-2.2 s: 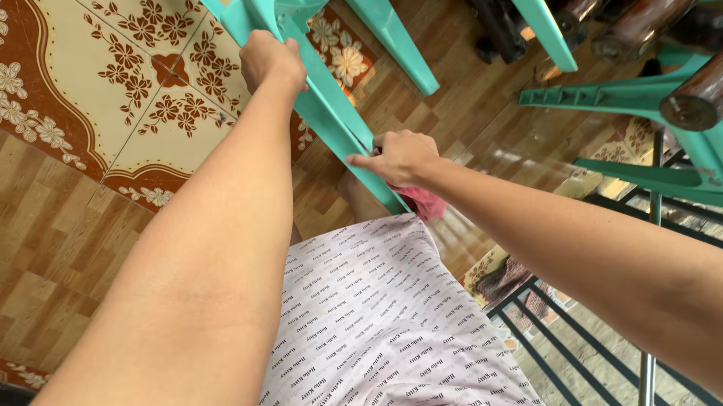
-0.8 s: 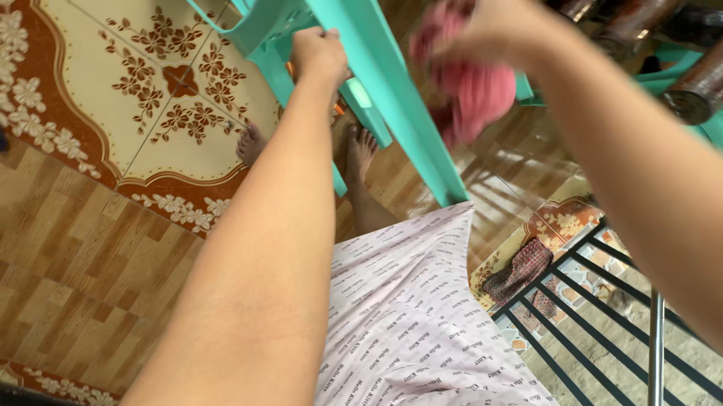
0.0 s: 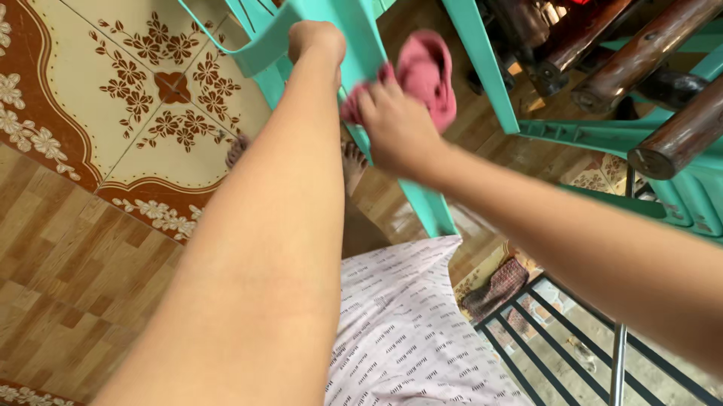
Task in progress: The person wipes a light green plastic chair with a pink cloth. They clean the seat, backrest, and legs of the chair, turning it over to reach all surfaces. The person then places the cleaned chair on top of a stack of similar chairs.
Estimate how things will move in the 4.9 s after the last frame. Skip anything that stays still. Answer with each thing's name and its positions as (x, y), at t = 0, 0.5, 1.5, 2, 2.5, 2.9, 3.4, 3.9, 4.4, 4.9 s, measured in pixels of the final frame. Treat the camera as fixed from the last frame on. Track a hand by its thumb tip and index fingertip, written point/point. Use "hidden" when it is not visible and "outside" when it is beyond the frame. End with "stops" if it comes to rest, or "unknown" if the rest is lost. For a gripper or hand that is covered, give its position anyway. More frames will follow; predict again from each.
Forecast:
light green plastic chair: (356, 39) (342, 23) (334, 39) (323, 37) (343, 68) (359, 116) (370, 75) (308, 71) (305, 50) (303, 89)
pink cloth: (418, 85) (447, 103) (449, 169) (364, 63) (406, 165) (393, 102) (431, 66) (418, 132) (427, 134) (424, 164)
left hand: (330, 15)/(331, 28) (333, 19)/(330, 41) (316, 35)/(318, 48) (310, 41)/(329, 59) (320, 76)/(335, 78) (326, 33)/(332, 32) (379, 91)/(382, 96) (352, 198)/(358, 188) (244, 121)/(247, 116) (220, 85)/(220, 90)
right hand: (383, 129)/(368, 100) (375, 102)/(376, 90) (393, 194)/(407, 175) (352, 91)/(383, 34) (381, 151)/(385, 123) (349, 83)/(347, 79) (346, 70)/(348, 65) (385, 103)/(385, 93) (404, 110)/(409, 90) (410, 161)/(425, 144)

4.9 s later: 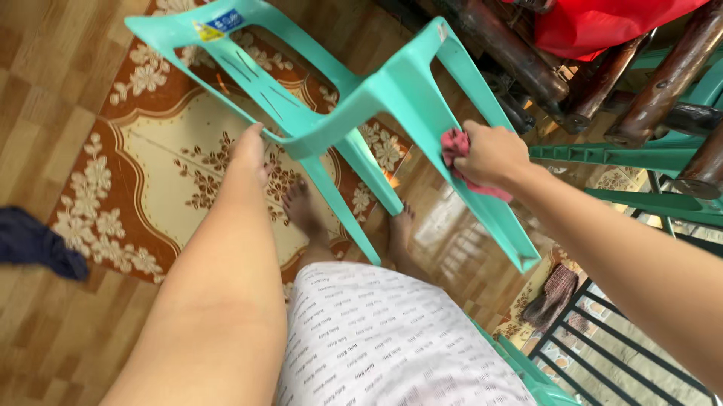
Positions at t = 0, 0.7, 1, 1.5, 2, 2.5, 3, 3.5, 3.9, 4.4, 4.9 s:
light green plastic chair: (339, 113) (330, 142) (330, 130) (306, 166) (351, 184) (337, 187) (340, 197) (370, 185) (455, 152) (516, 172) (481, 69)
pink cloth: (469, 164) (524, 199) (541, 125) (451, 190) (422, 199) (505, 274) (517, 278) (501, 273) (428, 248) (439, 299) outside
left hand: (259, 123)/(256, 129) (245, 132)/(238, 124) (273, 102)/(254, 108) (239, 56)/(243, 73) (309, 96)/(300, 118) (300, 89)/(291, 103) (294, 99)/(283, 112) (359, 69)/(332, 76) (554, 85)/(506, 99) (527, 264)/(485, 226) (449, 262)/(412, 210)
right hand: (455, 162)/(466, 144) (518, 193)/(514, 169) (526, 122)/(519, 117) (439, 186)/(469, 157) (397, 257)/(392, 236) (477, 304)/(475, 287) (505, 260)/(495, 239) (481, 265)/(471, 232) (425, 206)/(410, 203) (420, 258)/(422, 258) unknown

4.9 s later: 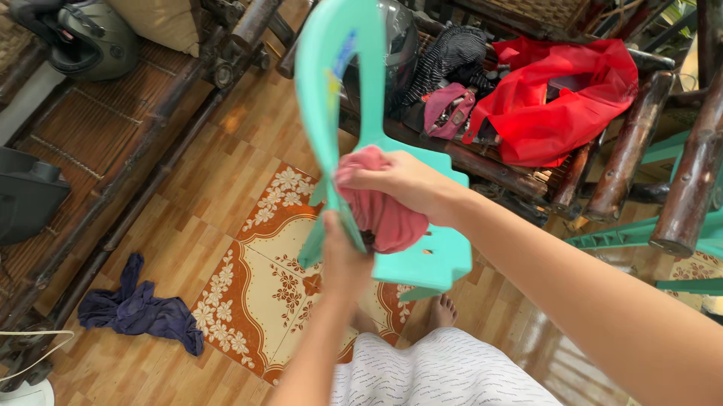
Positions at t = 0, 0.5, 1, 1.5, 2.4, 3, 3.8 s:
light green plastic chair: (361, 164) (421, 185) (463, 179) (412, 194) (457, 185) (442, 183) (438, 183)
pink cloth: (381, 205) (507, 147) (673, 150) (614, 211) (444, 193) (397, 239) (424, 300)
left hand: (368, 239)/(345, 211) (377, 127)/(375, 76) (470, 104)/(429, 92) (408, 51)/(366, 65) (433, 83)/(429, 121) (409, 89)/(414, 127) (413, 108)/(413, 142)
right hand: (355, 179)/(352, 186) (483, 153)/(490, 152) (703, 90)/(698, 83) (667, 151)/(664, 147) (438, 202)/(447, 183) (432, 213)/(439, 212) (435, 270)/(440, 266)

